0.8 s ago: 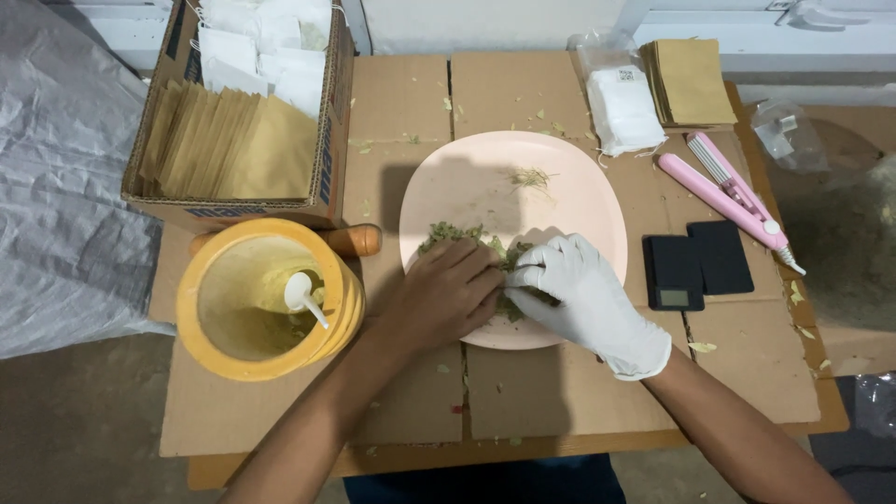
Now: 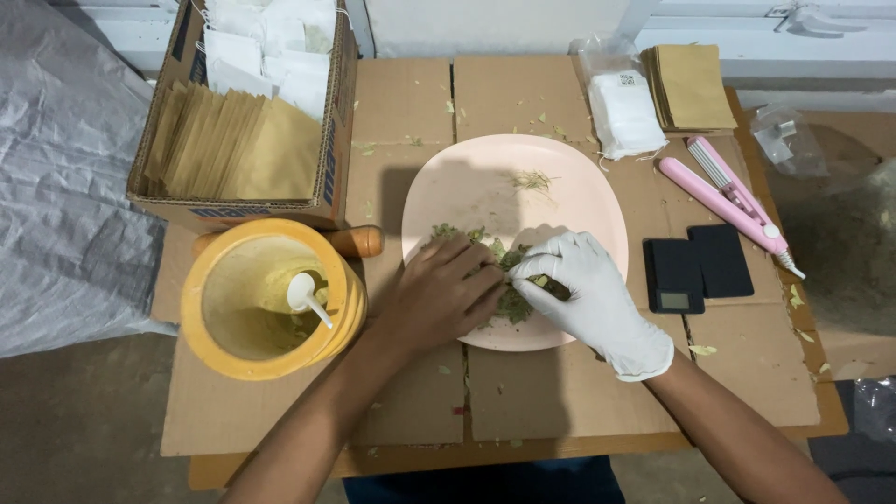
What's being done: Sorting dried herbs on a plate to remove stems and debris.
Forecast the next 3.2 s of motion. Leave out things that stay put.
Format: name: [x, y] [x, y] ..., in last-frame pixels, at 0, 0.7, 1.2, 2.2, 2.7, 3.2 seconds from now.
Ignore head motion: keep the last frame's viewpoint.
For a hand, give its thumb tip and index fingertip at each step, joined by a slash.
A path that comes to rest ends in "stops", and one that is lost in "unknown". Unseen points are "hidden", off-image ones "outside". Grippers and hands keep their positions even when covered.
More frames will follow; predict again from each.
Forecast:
small dried herb stem: hidden hidden hidden [511, 276] [519, 259] [536, 189]
right hand: [517, 281]/[519, 276] [521, 279]/[525, 274] [527, 272]/[528, 267] [516, 281]/[517, 267] [523, 267]/[526, 259] [547, 208]/[546, 210]

